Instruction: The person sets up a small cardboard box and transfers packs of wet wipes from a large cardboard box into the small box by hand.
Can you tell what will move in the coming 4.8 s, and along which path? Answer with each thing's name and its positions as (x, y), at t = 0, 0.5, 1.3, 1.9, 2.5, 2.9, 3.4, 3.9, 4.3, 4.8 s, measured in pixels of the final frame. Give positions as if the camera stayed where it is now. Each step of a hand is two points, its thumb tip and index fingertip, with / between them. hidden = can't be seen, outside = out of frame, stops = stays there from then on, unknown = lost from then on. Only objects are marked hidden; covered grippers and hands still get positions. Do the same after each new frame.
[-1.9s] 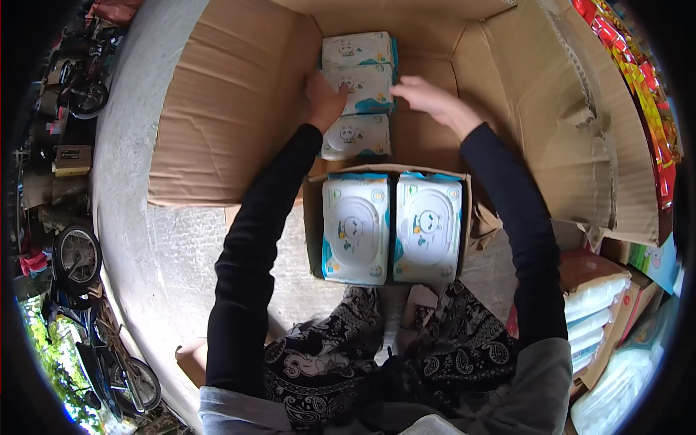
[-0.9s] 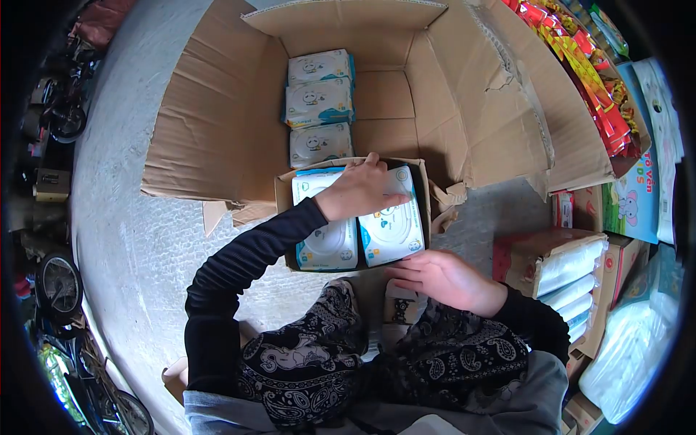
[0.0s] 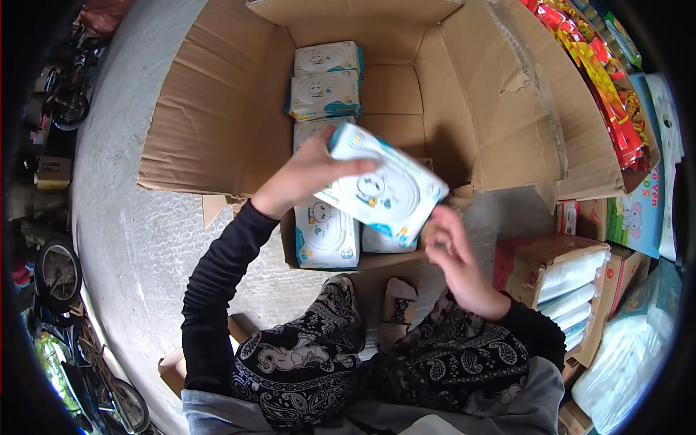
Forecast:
white and teal wet wipes pack: (382, 185) (325, 118) (322, 133) (316, 128) stops
white and teal wet wipes pack: (326, 228) (326, 228) (326, 228) (328, 220) (332, 218) (348, 224) (405, 80) (397, 70) (394, 70) (391, 68)
left hand: (374, 165)/(361, 143) (306, 105)/(317, 110) (303, 117)/(308, 122) (325, 175)/(321, 164) (317, 199)/(303, 176) (319, 222)/(300, 189) (369, 65)/(367, 53) (387, 83)/(370, 66) (384, 81)/(380, 67) (392, 81)/(385, 74)
right hand: (429, 248)/(436, 215) (346, 114)/(348, 112) (346, 125)/(340, 120) (352, 260)/(360, 261) (360, 250)/(363, 244) (389, 243)/(388, 229) (445, 77)/(415, 70) (431, 64)/(424, 71) (406, 84)/(419, 78) (395, 78)/(395, 72)

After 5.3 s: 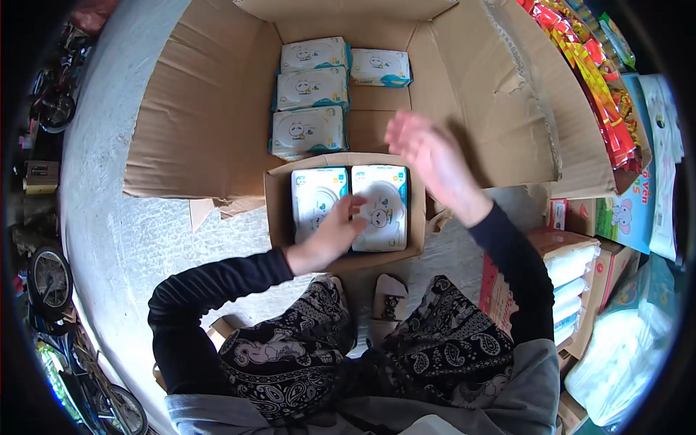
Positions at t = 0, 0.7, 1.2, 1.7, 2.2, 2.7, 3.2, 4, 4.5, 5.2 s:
white and teal wet wipes pack: (380, 208) (376, 211) (375, 210) (399, 86) (379, 94) (380, 92) (378, 97) stops
left hand: (361, 218)/(366, 206) (369, 218)/(375, 211) (357, 243)/(345, 215) (368, 93)/(364, 92) (360, 119)/(361, 110) (376, 105)/(374, 94) (324, 71)/(329, 72) (228, 18)/(235, 7) (300, 59)/(420, 44) (441, 211)/(436, 181)
right hand: (413, 131)/(400, 118) (388, 198)/(378, 203) (390, 191)/(378, 197) (429, 84)/(414, 87) (389, 98)/(387, 100) (390, 96)/(384, 104) (295, 149)/(302, 125) (265, 271)/(263, 260) (243, 251)/(247, 256) (340, 106)/(338, 111)

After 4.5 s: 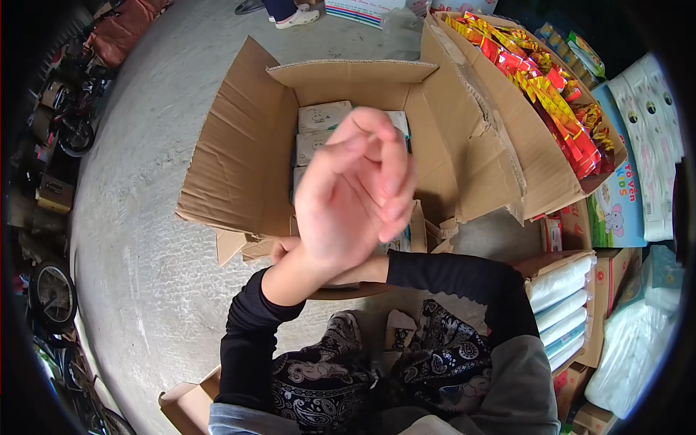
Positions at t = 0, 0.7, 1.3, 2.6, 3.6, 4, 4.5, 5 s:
white and teal wet wipes pack: (336, 246) (336, 246) (336, 246) (336, 246) (335, 250) (338, 251) (369, 225) (404, 167)
left hand: (357, 135)/(393, 131) (434, 233)/(427, 211) (484, 232)/(485, 223) (478, 274)/(486, 252) (329, 238)/(332, 229) (328, 250)/(328, 249) (353, 226)/(351, 200) (380, 153)/(384, 164)
right hand: (281, 267)/(283, 272) (353, 160)/(351, 165) (410, 146)/(412, 145) unknown

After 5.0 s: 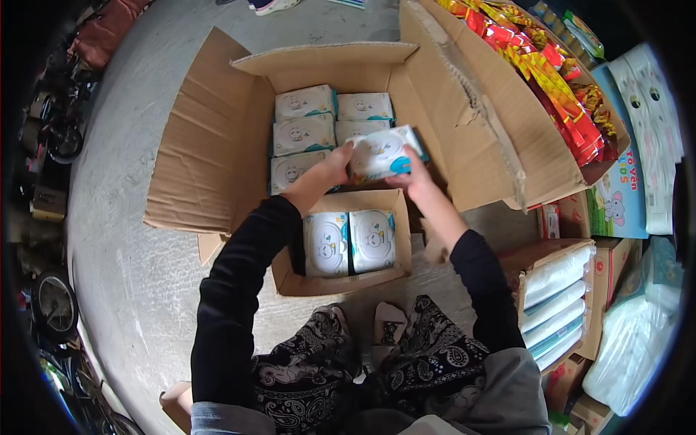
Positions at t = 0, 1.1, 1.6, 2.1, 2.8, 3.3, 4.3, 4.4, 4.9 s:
white and teal wet wipes pack: (385, 153) (364, 170) stops
white and teal wet wipes pack: (372, 240) (372, 240) (365, 240) (372, 237) (368, 236) (363, 243) (364, 198) (371, 160) (377, 133)
left hand: (359, 139)/(365, 149) (349, 136)/(356, 139) (348, 253)/(353, 255) (376, 252)/(374, 252) (377, 268)/(372, 255) (370, 276)/(356, 242) (332, 175)/(338, 171) (322, 136)/(341, 149) (343, 130)/(351, 131)
right hand: (408, 143)/(397, 152) (387, 155)/(379, 159) (368, 231)/(374, 218) (355, 225)/(366, 204) (361, 232)/(357, 208) (368, 228)/(355, 213) (401, 173)/(383, 172) (410, 149)/(389, 151) (400, 126)/(408, 133)

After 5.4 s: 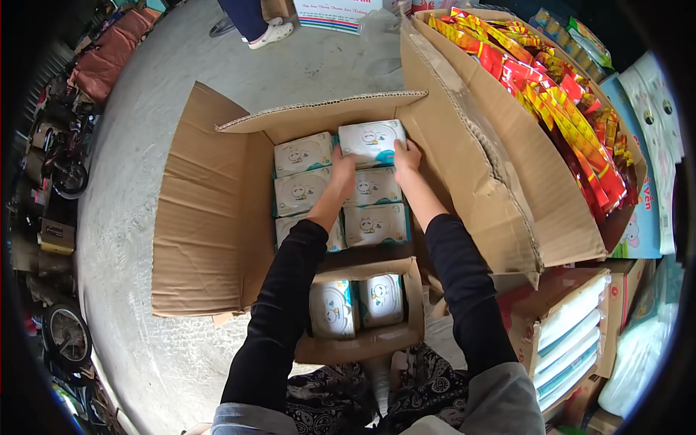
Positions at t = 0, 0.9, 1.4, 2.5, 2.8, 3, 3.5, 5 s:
white and teal wet wipes pack: (333, 309) (333, 309) (330, 309) (341, 313) (343, 313) (346, 302) (376, 203) (374, 182)
left hand: (352, 153)/(346, 142) (328, 281)/(336, 270) (327, 313)/(332, 307) (334, 327)/(327, 304) (335, 332)/(326, 303) (325, 330)/(324, 293) (344, 216)/(345, 212) (327, 311)/(332, 310)
right hand: (394, 141)/(399, 140) (370, 246)/(359, 239) (342, 288)/(347, 275) (335, 304)/(347, 293) (347, 317)/(354, 286) (362, 308)/(362, 273) (409, 198)/(397, 193) (344, 315)/(343, 307)

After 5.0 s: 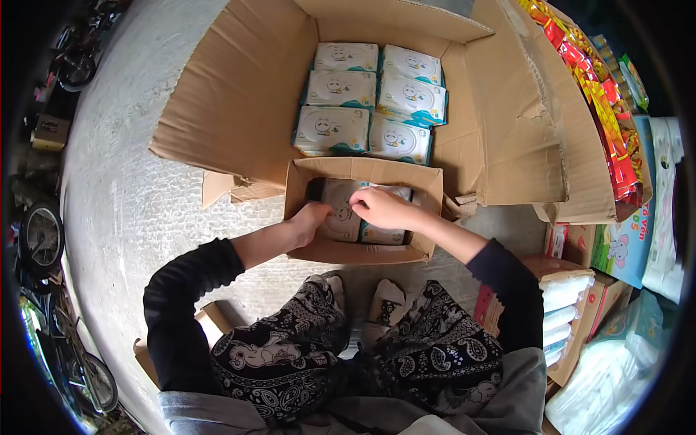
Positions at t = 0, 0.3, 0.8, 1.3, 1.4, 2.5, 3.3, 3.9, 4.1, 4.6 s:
white and teal wet wipes pack: (340, 211) (340, 209) (344, 211) (356, 214) (359, 222) (398, 126) (411, 139) (409, 134) stops
left hand: (335, 207)/(340, 209) (344, 200)/(350, 202) (344, 215)/(347, 215) (356, 231)/(347, 201) (353, 237)/(348, 203) (374, 115)/(376, 120) (431, 113)/(410, 106) (407, 112)/(411, 108) (400, 177)/(407, 186) (378, 251)/(373, 243)
right hand: (355, 213)/(355, 206) (354, 198)/(358, 181) (351, 212)/(354, 178) (360, 235)/(362, 197) (372, 245)/(359, 216) (447, 119)/(426, 118) (417, 140)/(401, 147) (399, 138)/(389, 146) (409, 142)/(401, 148) (373, 221)/(378, 205)

